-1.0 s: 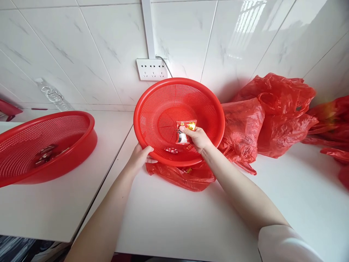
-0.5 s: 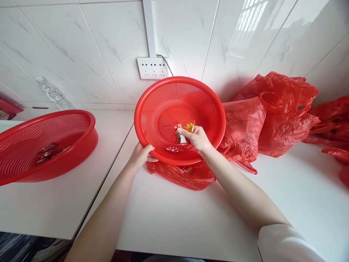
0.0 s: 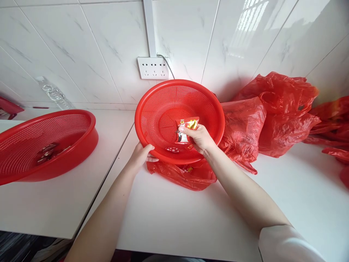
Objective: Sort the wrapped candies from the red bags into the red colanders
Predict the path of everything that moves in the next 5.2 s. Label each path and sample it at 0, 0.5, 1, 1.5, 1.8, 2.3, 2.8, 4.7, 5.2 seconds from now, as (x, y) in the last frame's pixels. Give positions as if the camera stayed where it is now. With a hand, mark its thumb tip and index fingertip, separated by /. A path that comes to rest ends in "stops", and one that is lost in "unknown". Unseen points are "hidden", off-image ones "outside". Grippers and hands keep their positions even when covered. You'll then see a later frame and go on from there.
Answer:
round red plastic colander: (179, 122) (180, 122) (180, 122) (179, 123) (180, 122) (172, 118) (164, 105) (164, 109) (167, 111)
red candy packet with bride and groom picture: (187, 130) (189, 132) (189, 131) (184, 136) (183, 135) (197, 145) (189, 164) hidden hidden
red candy packet with white dots: (172, 150) (172, 150) (172, 150) (172, 150) (172, 150) (172, 150) (172, 150) (182, 150) (190, 146)
left hand: (155, 146)/(156, 142) (156, 146)/(155, 142) (155, 146)/(156, 142) (156, 146)/(156, 142) (156, 146)/(156, 141) (151, 142)/(148, 135) (151, 142)/(141, 128) (153, 142)/(144, 131) (154, 142)/(146, 133)
right hand: (180, 130)/(180, 124) (180, 136)/(179, 131) (182, 128)/(179, 127) (188, 114)/(176, 128) (181, 130)/(175, 128) (193, 149)/(188, 146) (189, 169)/(187, 166) (184, 155)/(188, 156) (185, 148)/(195, 152)

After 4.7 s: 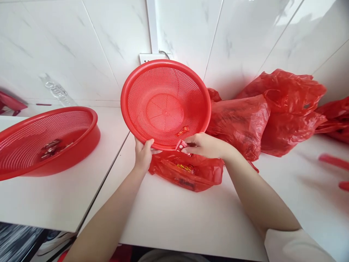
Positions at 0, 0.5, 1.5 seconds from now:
round red plastic colander: (166, 106) (168, 108) (169, 114)
red candy packet with white dots: (183, 147) (192, 142) (204, 168)
right hand: (185, 152)/(189, 154) (186, 145)/(196, 149) (205, 176)/(211, 168)

